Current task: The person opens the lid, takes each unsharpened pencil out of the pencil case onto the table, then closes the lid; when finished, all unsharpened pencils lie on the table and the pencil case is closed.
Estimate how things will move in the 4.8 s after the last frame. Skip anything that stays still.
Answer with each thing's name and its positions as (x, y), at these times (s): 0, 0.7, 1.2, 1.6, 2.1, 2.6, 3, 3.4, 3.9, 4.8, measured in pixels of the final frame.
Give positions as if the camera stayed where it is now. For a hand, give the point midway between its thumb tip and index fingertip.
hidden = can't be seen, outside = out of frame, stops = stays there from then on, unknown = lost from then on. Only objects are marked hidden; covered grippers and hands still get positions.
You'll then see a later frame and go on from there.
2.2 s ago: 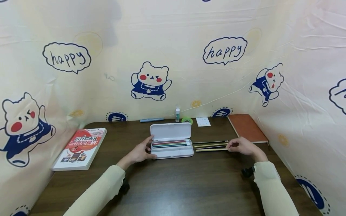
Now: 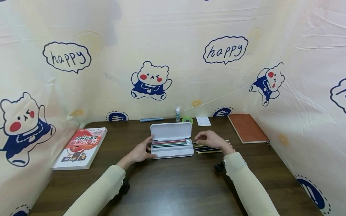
black pencil: (171, 147) (171, 147) (171, 147) (171, 147) (172, 145) (184, 143) (197, 144) (210, 147) (216, 154) (216, 154)
right hand: (190, 141) (182, 148) (181, 148) (181, 147) (184, 145) (195, 144) (209, 145) (220, 147) (225, 153) (222, 151)

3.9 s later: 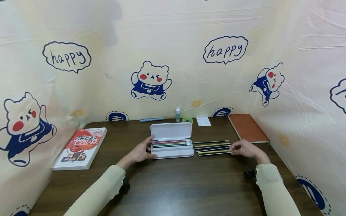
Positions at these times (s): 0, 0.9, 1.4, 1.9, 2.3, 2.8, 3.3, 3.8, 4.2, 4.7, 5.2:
dark green pencil: (170, 146) (170, 146) (170, 146) (170, 146) (170, 146) (170, 146) (171, 147) (171, 147) (172, 147) (179, 146) (195, 146)
right hand: (225, 153) (222, 151) (210, 145) (194, 142) (185, 143) (181, 147) (180, 149) (180, 147) (182, 146) (189, 145) (206, 145)

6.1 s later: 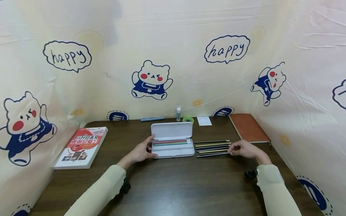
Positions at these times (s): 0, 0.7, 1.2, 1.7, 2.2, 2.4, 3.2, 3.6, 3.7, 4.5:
right hand: (224, 153) (225, 154) (218, 148) (203, 144) (191, 143) (187, 142) (182, 145) stops

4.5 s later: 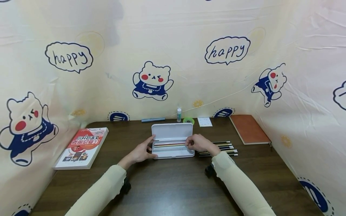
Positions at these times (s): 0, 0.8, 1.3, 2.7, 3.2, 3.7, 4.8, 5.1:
teal pencil: (172, 147) (181, 146) (199, 146) (217, 157) stops
right hand: (182, 148) (192, 145) (209, 146) (226, 156) (223, 153) (207, 145) (181, 145) (181, 147)

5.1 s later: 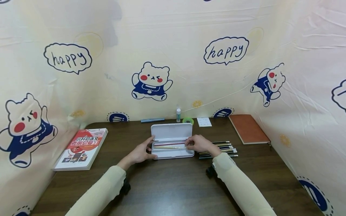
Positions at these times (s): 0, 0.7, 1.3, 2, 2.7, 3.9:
yellow pencil: (171, 148) (171, 149) (171, 148) (180, 148) (207, 154) (217, 158)
right hand: (181, 147) (181, 149) (180, 148) (192, 147) (217, 154) (226, 157)

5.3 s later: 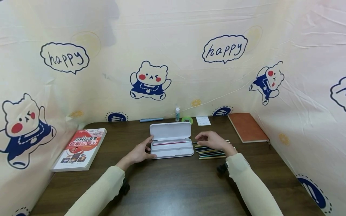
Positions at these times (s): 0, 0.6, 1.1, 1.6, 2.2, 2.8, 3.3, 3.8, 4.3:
red pencil: (171, 143) (171, 143) (171, 145) (171, 148) (171, 148) (171, 147) (180, 146) (196, 146) (213, 153)
right hand: (191, 142) (180, 144) (179, 146) (180, 148) (180, 148) (181, 147) (190, 145) (207, 146) (222, 153)

